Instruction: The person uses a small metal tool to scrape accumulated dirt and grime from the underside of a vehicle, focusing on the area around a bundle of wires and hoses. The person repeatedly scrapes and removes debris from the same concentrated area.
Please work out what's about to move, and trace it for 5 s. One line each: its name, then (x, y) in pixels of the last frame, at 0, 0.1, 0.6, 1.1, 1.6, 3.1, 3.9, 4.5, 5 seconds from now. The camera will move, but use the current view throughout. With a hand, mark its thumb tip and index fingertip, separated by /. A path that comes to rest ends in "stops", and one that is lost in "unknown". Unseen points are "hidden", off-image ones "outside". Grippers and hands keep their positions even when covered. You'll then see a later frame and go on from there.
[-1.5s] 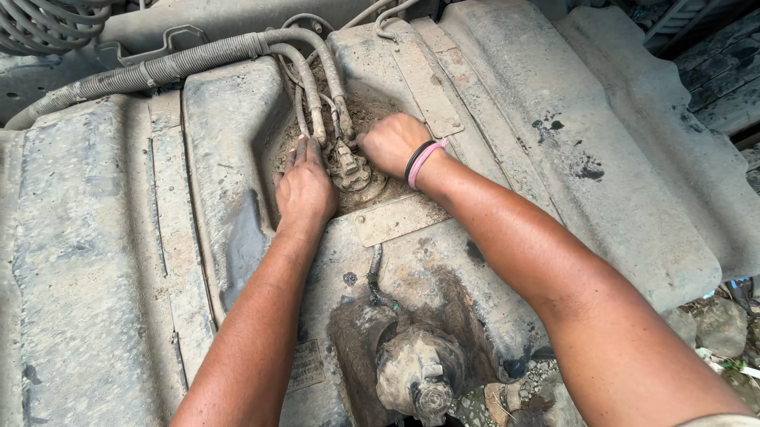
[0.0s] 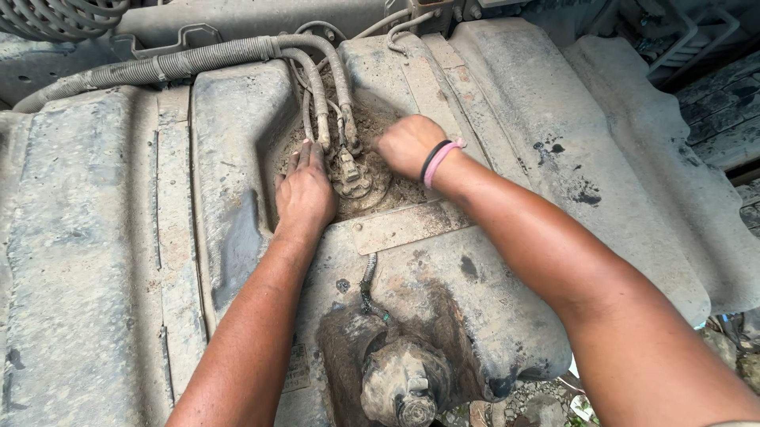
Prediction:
small metal scraping tool: (372, 145) (362, 147) (364, 148) (366, 148) (356, 147) (379, 161) hidden hidden (401, 138)
right hand: (386, 144)/(388, 148) (375, 146)/(386, 151) (372, 142)/(383, 145) (380, 149)/(387, 150) (367, 146)/(377, 151) (387, 162)/(391, 165) (378, 158)/(387, 164) (399, 153)/(390, 151) (399, 163)/(392, 157)

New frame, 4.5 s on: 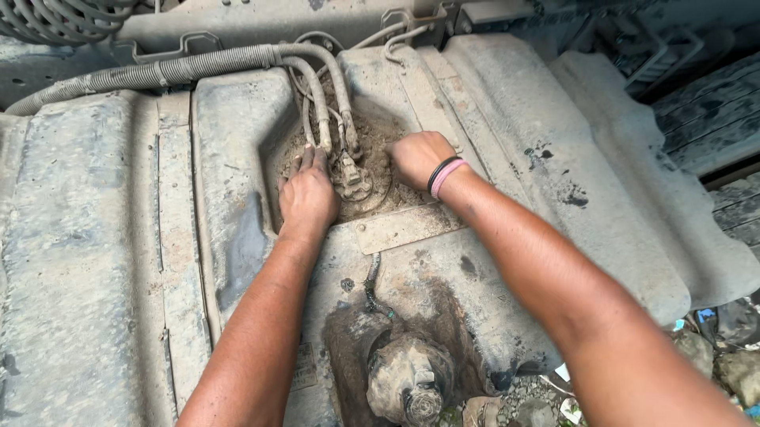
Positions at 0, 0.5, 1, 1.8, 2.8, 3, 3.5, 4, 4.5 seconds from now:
small metal scraping tool: hidden (403, 143) (396, 149) (385, 155) (390, 155) stops
left hand: (317, 187)/(317, 146) (316, 191)/(317, 149) (321, 181)/(312, 147) (325, 183)/(324, 153) (325, 173)/(328, 158) (327, 180)/(328, 158) (319, 178)/(326, 154) (309, 191)/(323, 153) (315, 184)/(324, 154)
right hand: (402, 157)/(392, 156) (401, 167)/(394, 162) (393, 165)/(393, 161) (385, 171)/(392, 160) (392, 168)/(394, 179) (389, 172)/(394, 182) (384, 154)/(385, 162) (379, 172)/(390, 178) (385, 168)/(393, 180)

